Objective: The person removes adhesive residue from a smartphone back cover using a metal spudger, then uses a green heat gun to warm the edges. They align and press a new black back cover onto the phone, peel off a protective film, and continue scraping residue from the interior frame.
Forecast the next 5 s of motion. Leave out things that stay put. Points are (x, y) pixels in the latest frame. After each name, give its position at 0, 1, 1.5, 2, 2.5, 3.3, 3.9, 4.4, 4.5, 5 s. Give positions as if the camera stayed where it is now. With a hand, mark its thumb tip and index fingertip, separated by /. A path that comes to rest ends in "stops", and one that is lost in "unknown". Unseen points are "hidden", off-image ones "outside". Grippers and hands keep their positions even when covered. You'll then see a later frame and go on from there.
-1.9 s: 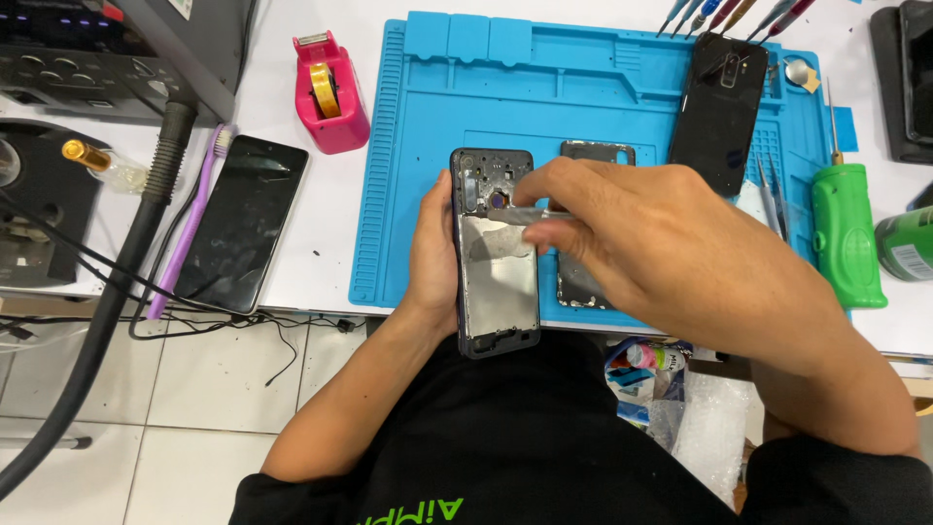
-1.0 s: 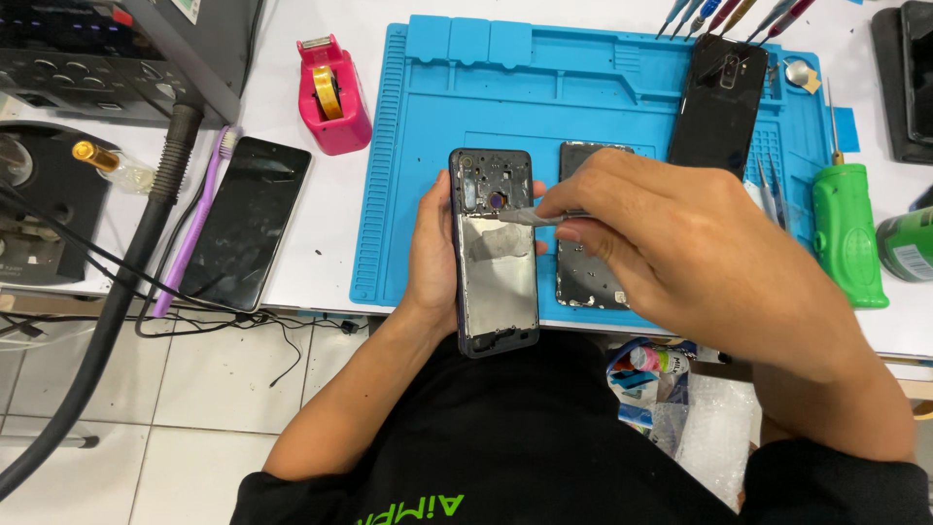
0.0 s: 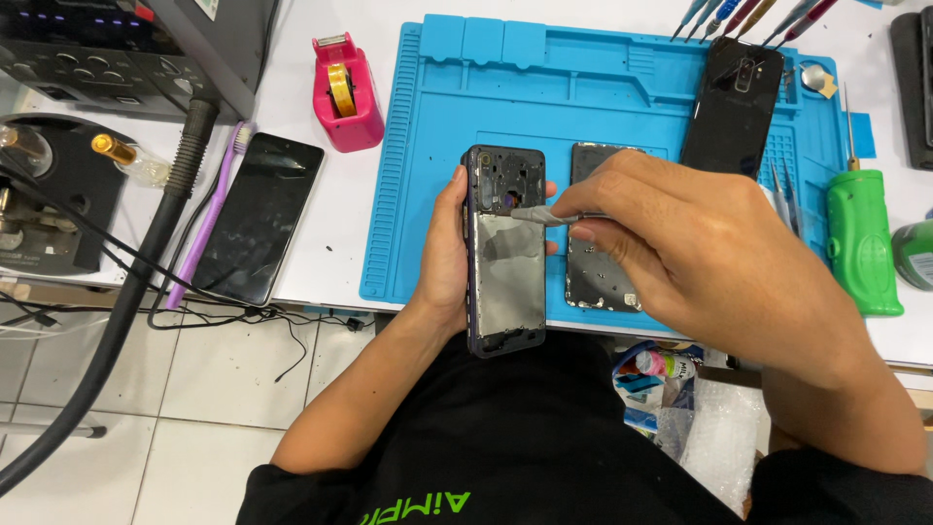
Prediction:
smartphone body with battery: (504, 251) (501, 248) (583, 290) (584, 280) (570, 236) (560, 229) (489, 222) (481, 232) (481, 232) (459, 231)
phone midframe with silver plate: (504, 251) (501, 248) (584, 289) (586, 280) (571, 236) (647, 204) (685, 199) (608, 223) (607, 222) (600, 211)
silver precision screwdriver: (551, 216) (725, 211) (764, 286) (793, 256) (698, 239) hidden hidden (659, 215) stops
purple fingerprint sensor with flex cable: (512, 200) (505, 195) (618, 253) (614, 236) (580, 183) (559, 173) (478, 172) (470, 183) (470, 183) (450, 181)
left hand: (462, 175)/(537, 182) (454, 176)/(543, 186) (594, 197)/(669, 231) (589, 184)/(672, 224) (536, 149)/(628, 172) (504, 147)/(605, 165) (424, 163)/(506, 145) (415, 173)/(496, 156) (414, 174)/(495, 155) (392, 169)/(474, 152)
right hand: (577, 232)/(559, 219) (732, 236)/(751, 209) (756, 311)/(759, 298) (784, 280)/(791, 266) (696, 256)/(720, 242) (667, 299)/(649, 210) (626, 287)/(709, 200) (569, 278)/(626, 208) (568, 275)/(627, 206) (567, 264)/(653, 183)

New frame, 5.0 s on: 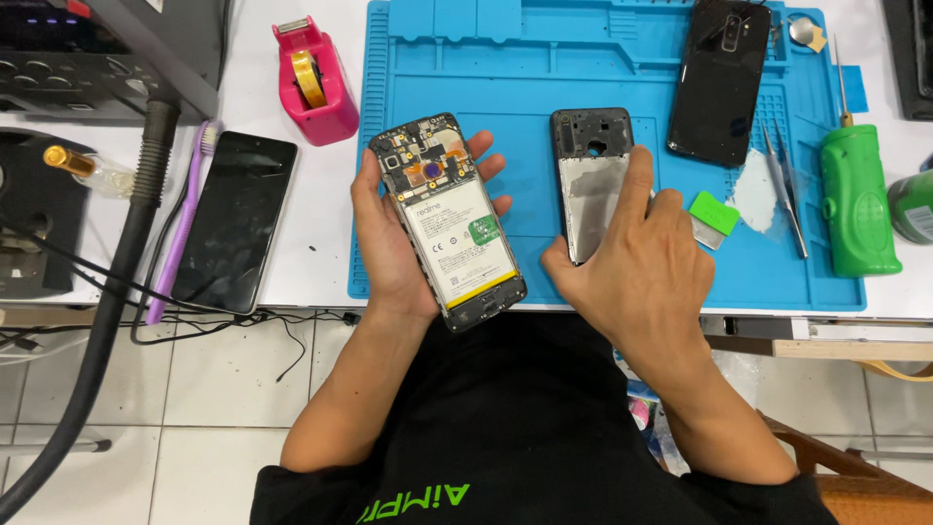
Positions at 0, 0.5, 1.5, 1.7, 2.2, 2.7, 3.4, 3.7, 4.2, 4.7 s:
smartphone body with battery: (446, 222) (315, 213) (410, 230) (483, 234) (524, 235) (534, 236) (548, 236) (540, 239) (529, 232) (483, 238)
phone midframe with silver plate: (592, 190) (466, 124) (421, 120) stops
purple fingerprint sensor with flex cable: (432, 169) (283, 167) (396, 176) (485, 182) (534, 187) (550, 190) (562, 193) (551, 190) (539, 181) (485, 187)
left hand: (369, 162)/(456, 137) (206, 178)/(299, 119) (333, 158)/(429, 139) (428, 152)/(519, 155) (491, 157)/(570, 165) (508, 155)/(566, 190) (514, 166)/(589, 166) (495, 157)/(583, 158) (488, 155)/(572, 161) (435, 159)/(519, 165)
right hand: (561, 247)/(646, 156) (437, 196)/(503, 108) (471, 208)/(461, 189) (517, 214)/(520, 211) (557, 217)/(556, 209) (564, 220)/(569, 220) (598, 225)/(594, 220) (597, 208)/(600, 203) (570, 194)/(573, 196) (528, 196)/(528, 199)

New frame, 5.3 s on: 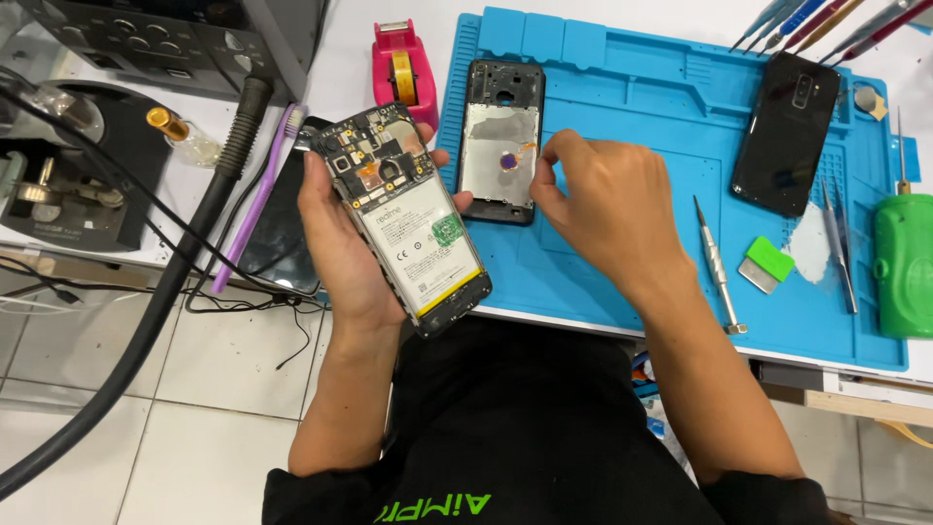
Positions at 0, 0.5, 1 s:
smartphone body with battery: (402, 219) (490, 222) (642, 195)
left hand: (318, 164)/(408, 134) (421, 147)/(520, 133) (618, 256)/(586, 205)
right hand: (556, 172)/(564, 180) (556, 252)/(539, 228) (659, 229)/(641, 225)

